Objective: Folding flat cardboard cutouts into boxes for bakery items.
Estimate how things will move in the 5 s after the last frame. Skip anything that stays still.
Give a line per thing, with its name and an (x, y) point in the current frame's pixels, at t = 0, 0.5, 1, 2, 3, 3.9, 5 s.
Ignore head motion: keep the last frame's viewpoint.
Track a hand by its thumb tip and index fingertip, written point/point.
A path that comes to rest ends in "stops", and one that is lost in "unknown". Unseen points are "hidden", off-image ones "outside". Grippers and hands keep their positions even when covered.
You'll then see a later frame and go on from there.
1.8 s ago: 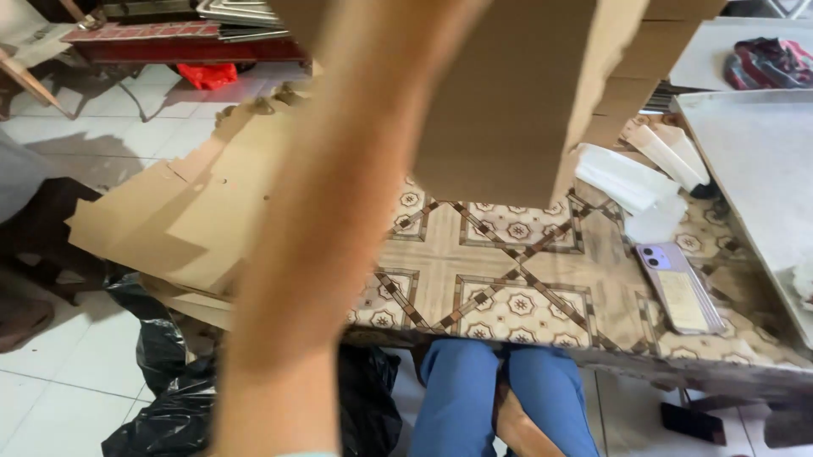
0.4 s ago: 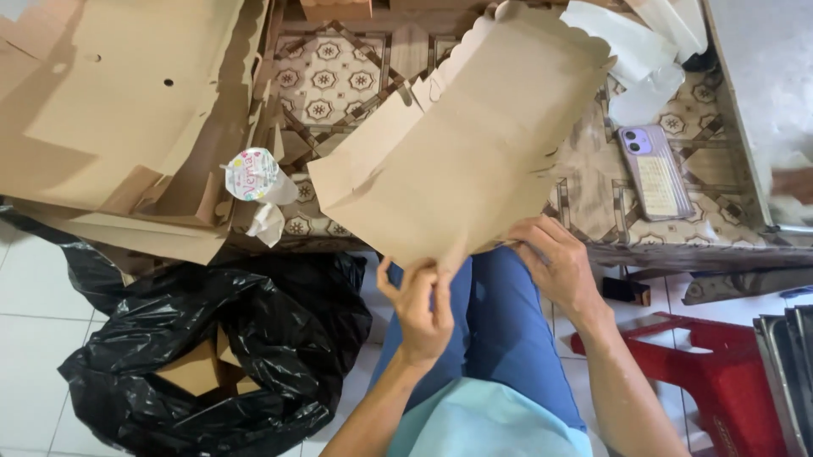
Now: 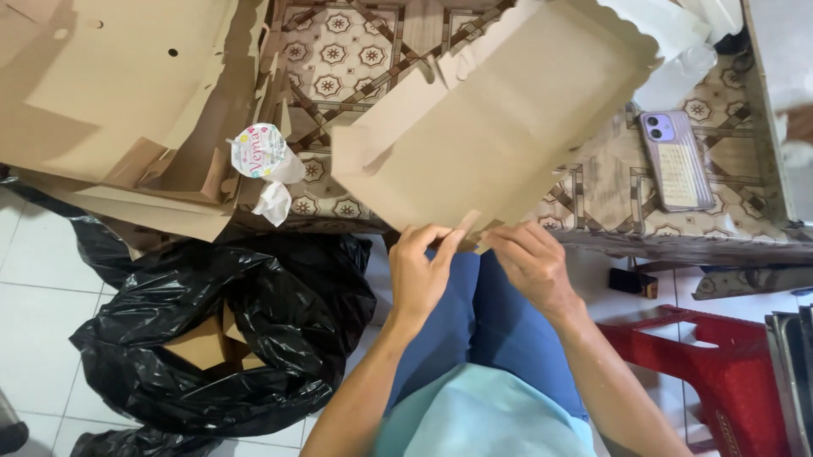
brown scalloped cardboard box cutout: (493, 124) (496, 112) (499, 108) (501, 110) (500, 102) (501, 101) (502, 96)
left hand: (465, 232)/(457, 239) (462, 213)/(453, 226) (459, 214)/(448, 228) (455, 214)/(447, 226) (448, 225)/(454, 223) (452, 222)/(462, 221) (459, 211)/(451, 209)
right hand: (492, 234)/(486, 240) (475, 231)/(469, 237) (470, 231)/(466, 235) (470, 228)/(464, 230) (467, 221)/(466, 229) (477, 221)/(467, 235) (578, 180)/(588, 150)

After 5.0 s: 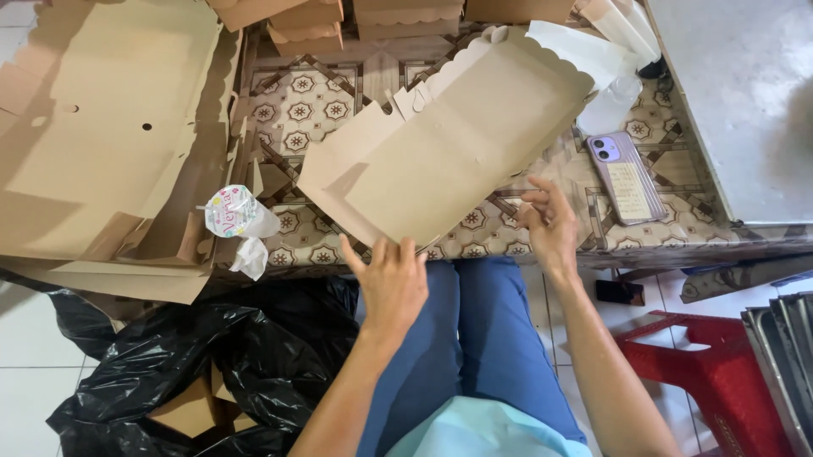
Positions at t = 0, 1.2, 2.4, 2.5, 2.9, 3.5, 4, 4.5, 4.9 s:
brown scalloped cardboard box cutout: (445, 142) (442, 147) (435, 145) (433, 146) (413, 160) (418, 165) (446, 165) (431, 159) (432, 159)
left hand: (421, 249)/(414, 248) (464, 221)/(472, 215) (466, 216)/(467, 193) (466, 216)/(471, 192) (466, 223)/(476, 212) (496, 222)/(507, 210) (523, 167)/(509, 155) (406, 137)/(407, 107) (446, 269)/(452, 253)
right hand: (526, 208)/(530, 180) (505, 187)/(500, 180) (493, 194)/(491, 191) (491, 196)/(488, 194) (491, 201)/(523, 176) (495, 198)/(521, 159) (472, 295)/(476, 274) (553, 229)/(531, 210) (503, 256)/(500, 252)

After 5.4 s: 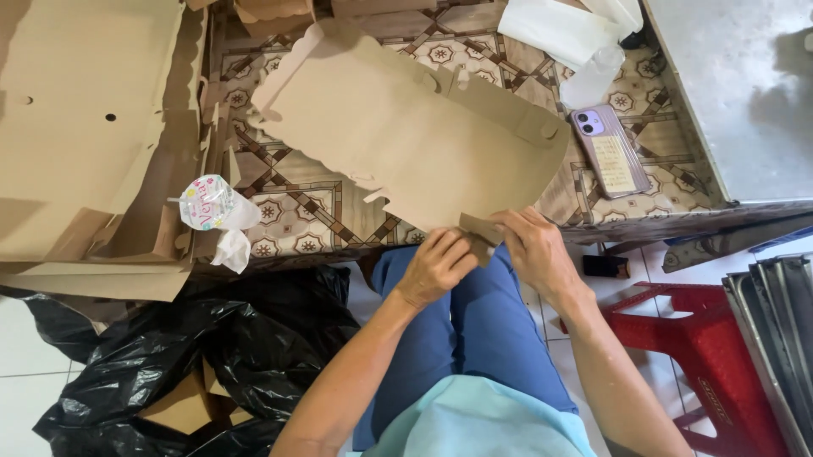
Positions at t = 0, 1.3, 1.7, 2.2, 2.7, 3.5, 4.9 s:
left hand: (481, 248)/(470, 261) (423, 207)/(433, 211) (457, 210)/(460, 208) (523, 203)/(530, 207) (507, 202)/(519, 199) (511, 198)/(514, 197) (521, 193)/(521, 197)
right hand: (503, 226)/(490, 223) (516, 221)/(505, 215) (532, 222)/(526, 213) (533, 215)/(531, 222) (524, 218)/(522, 226) (526, 213)/(525, 220) (532, 212)/(528, 221)

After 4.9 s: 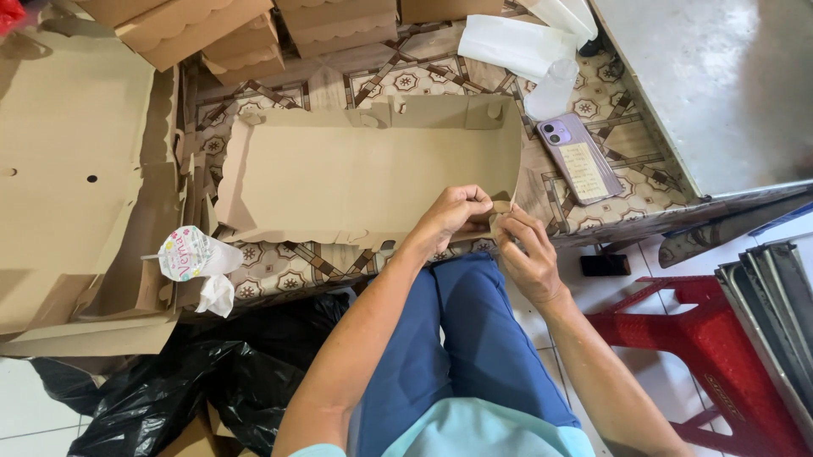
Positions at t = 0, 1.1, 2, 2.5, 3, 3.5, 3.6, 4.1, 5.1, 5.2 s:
brown scalloped cardboard box cutout: (372, 171) (372, 176) (380, 169) (375, 168) (403, 162) (397, 162) (391, 159) (416, 153) (422, 161) (418, 161)
left hand: (492, 206)/(493, 209) (493, 199)/(493, 205) (368, 209)/(370, 197) (328, 233)/(334, 225) (372, 205)/(377, 212) (369, 225)/(366, 220) (369, 219)/(365, 221) (393, 200)/(389, 199) (344, 194)/(317, 180) (351, 187)/(297, 165)
right hand: (497, 226)/(496, 235) (501, 218)/(503, 225) (509, 222)/(503, 216) (441, 222)/(438, 224) (449, 220)/(442, 217) (449, 226)/(446, 232) (449, 226)/(444, 231) (451, 221)/(440, 225) (405, 225)/(400, 226) (403, 224)/(397, 225)

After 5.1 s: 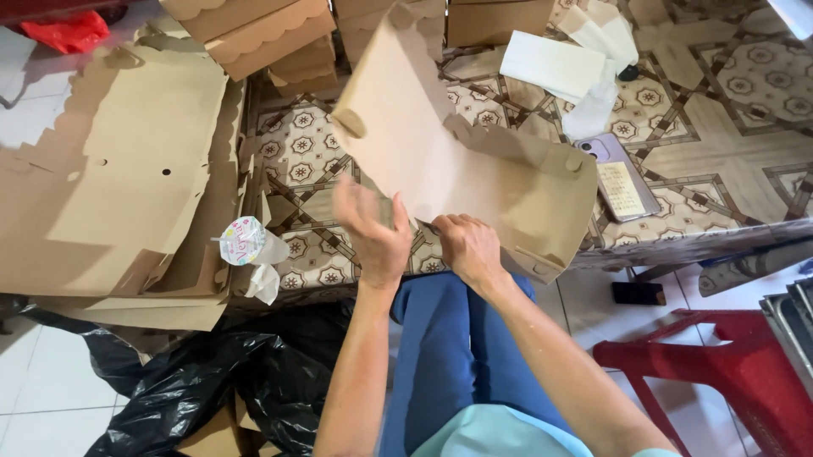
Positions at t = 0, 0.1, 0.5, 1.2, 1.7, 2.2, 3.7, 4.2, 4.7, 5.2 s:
brown scalloped cardboard box cutout: (464, 171) (460, 171) (478, 188) (464, 196) (463, 203) (454, 194) (451, 196) (459, 219) (454, 199) (465, 215)
left hand: (394, 194)/(372, 178) (400, 187)/(355, 165) (393, 188)/(394, 170) (382, 170)/(376, 160) (387, 176)/(376, 167) (378, 183)/(362, 181) (513, 210)/(513, 215) (516, 215)/(511, 209) (515, 215)/(514, 214) (395, 212)/(393, 210)
right hand: (443, 230)/(438, 232) (442, 230)/(436, 230) (414, 227)/(407, 222) (509, 178)/(508, 162) (508, 196)/(506, 159) (526, 204)/(517, 179) (528, 196)/(530, 194) (519, 174)/(523, 178) (518, 175)/(524, 177) (522, 172)/(526, 161)

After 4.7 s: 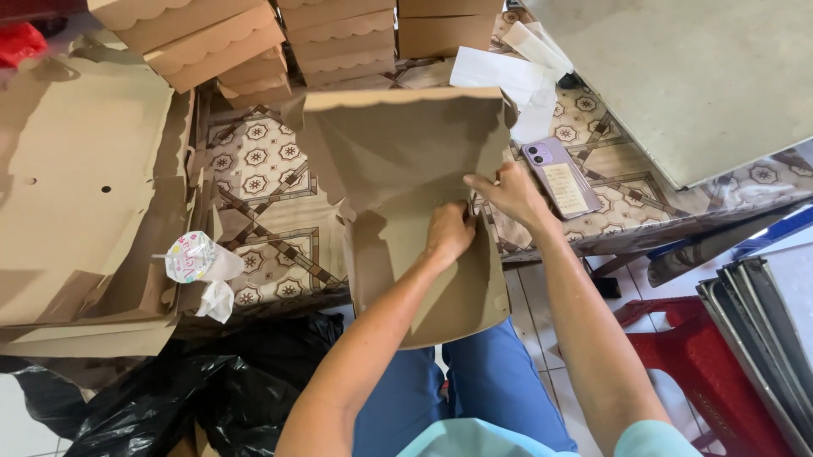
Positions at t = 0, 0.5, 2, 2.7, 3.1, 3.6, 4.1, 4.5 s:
brown scalloped cardboard box cutout: (409, 209) (420, 224) (420, 256) (409, 241) (404, 240) (400, 244) stops
left hand: (469, 221)/(469, 220) (348, 225)/(347, 224) (505, 224)/(481, 206) (467, 222)/(473, 219) (467, 220)/(473, 216) (477, 226)/(472, 222) (482, 232)/(476, 218) (483, 233)/(475, 220)
right hand: (467, 181)/(474, 183) (470, 178)/(474, 168) (478, 210)/(489, 170) (503, 214)/(494, 209) (491, 216)/(491, 212) (488, 215)/(491, 211) (492, 214)/(494, 215) (490, 216)/(495, 218)

